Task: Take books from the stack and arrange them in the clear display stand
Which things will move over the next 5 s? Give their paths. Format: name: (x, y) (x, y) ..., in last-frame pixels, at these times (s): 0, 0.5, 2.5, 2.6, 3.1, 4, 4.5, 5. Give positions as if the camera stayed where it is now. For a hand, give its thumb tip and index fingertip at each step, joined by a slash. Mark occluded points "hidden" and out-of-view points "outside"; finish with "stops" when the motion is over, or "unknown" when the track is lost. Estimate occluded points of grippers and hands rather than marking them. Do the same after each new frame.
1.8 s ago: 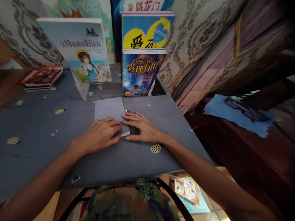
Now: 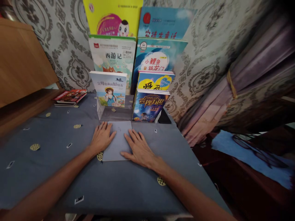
pale grey book: (118, 140) (117, 139) (123, 133) (124, 132) (118, 121) (111, 112) (108, 105) (106, 83)
left hand: (114, 132)/(112, 124) (110, 126)/(109, 121) (103, 121)/(112, 118) (104, 120)/(113, 117) (102, 111)/(111, 111) (98, 106)/(104, 109) (102, 105)/(99, 97) (97, 83)/(89, 75)
right hand: (120, 153)/(124, 135) (121, 154)/(124, 135) (137, 136)/(133, 135) (137, 136)/(133, 134) (130, 127)/(127, 123) (124, 115)/(121, 114) (122, 109)/(119, 109) (123, 88)/(118, 86)

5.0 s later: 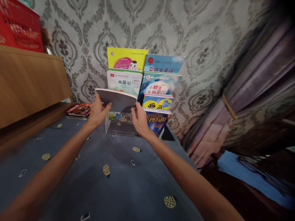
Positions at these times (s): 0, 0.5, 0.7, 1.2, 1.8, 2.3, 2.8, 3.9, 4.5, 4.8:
pale grey book: (117, 102) (117, 101) (118, 102) (121, 107) stops
red book with a mask on the cover: (79, 109) (79, 109) (79, 109) (79, 109) (79, 109) (79, 109) (79, 109) (82, 108) (82, 108) (85, 116)
left hand: (111, 103)/(105, 96) (112, 101)/(106, 99) (111, 102)/(107, 99) (110, 106)/(110, 104) (108, 108)/(108, 105) (108, 107)/(108, 106) (108, 108)/(108, 107) (89, 116)/(86, 112) (85, 117)/(85, 115) (82, 125)/(85, 122)
right hand: (132, 108)/(128, 106) (131, 107)/(128, 105) (130, 108)/(128, 106) (131, 112)/(131, 102) (129, 114)/(131, 102) (128, 114)/(131, 103) (130, 118)/(131, 107) (115, 148)/(110, 144) stops

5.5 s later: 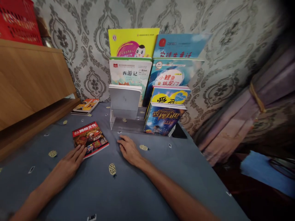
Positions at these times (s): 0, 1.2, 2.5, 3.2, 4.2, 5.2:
red book with a mask on the cover: (90, 139) (130, 160) (131, 160) (136, 158) (136, 159) (139, 160)
left hand: (76, 160)/(87, 150) (109, 186)/(122, 177) (129, 140)/(130, 140) (148, 177)/(145, 172) (146, 188)/(146, 178) (145, 189)/(145, 182)
right hand: (120, 145)/(115, 142) (110, 151)/(107, 146) (143, 140)/(138, 134) (142, 140)/(137, 135) (142, 141)/(137, 136) (148, 162)/(141, 163)

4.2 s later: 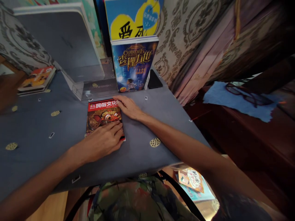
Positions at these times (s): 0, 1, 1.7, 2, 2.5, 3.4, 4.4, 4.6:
red book with a mask on the cover: (105, 120) (105, 120) (101, 119) (101, 116) (102, 117) (100, 117) (110, 115) (110, 115)
left hand: (124, 140)/(124, 133) (122, 141)/(122, 136) (121, 144)/(114, 143) (112, 133)/(108, 131) (120, 121)/(115, 121) (113, 119)/(111, 117) (95, 114)/(97, 113) (91, 105)/(96, 101)
right hand: (116, 101)/(110, 99) (121, 119)/(116, 122) (125, 112)/(119, 115) (132, 101)/(126, 101) (133, 101)/(126, 100) (126, 113)/(123, 116) (119, 100)/(116, 100) (119, 101)/(115, 99)

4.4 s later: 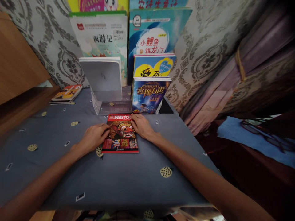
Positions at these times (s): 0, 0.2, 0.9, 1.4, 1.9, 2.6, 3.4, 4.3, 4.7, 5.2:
left hand: (108, 129)/(110, 128) (106, 120)/(110, 117) (99, 134)/(109, 133) (96, 152)/(106, 153) (96, 152)/(106, 153) (98, 148)/(106, 152) (114, 122)/(116, 117) (111, 121)/(112, 117) (110, 120)/(111, 114) (112, 118)/(113, 117)
right hand: (131, 120)/(129, 119) (131, 121)/(128, 118) (131, 121)/(127, 118) (131, 122)/(128, 119) (121, 138)/(116, 132) (126, 152)/(118, 149) (129, 123)/(126, 118) (129, 127)/(128, 121) (128, 128)/(127, 122) (128, 128)/(127, 120)

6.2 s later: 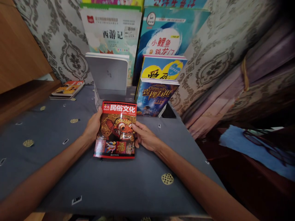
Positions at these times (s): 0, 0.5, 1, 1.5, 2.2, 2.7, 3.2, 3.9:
red book with a mask on the cover: (117, 130) (116, 131) (115, 121) (113, 128) (113, 119) (114, 116) (113, 138) (114, 139)
left hand: (102, 106)/(110, 110) (102, 107)/(111, 112) (106, 113)/(107, 112) unknown
right hand: (129, 126)/(125, 124) (129, 126)/(124, 126) (132, 125)/(123, 124) (127, 135)/(124, 139) (130, 129)/(126, 130) (132, 127)/(126, 125) (134, 132)/(125, 129) (141, 128)/(133, 118)

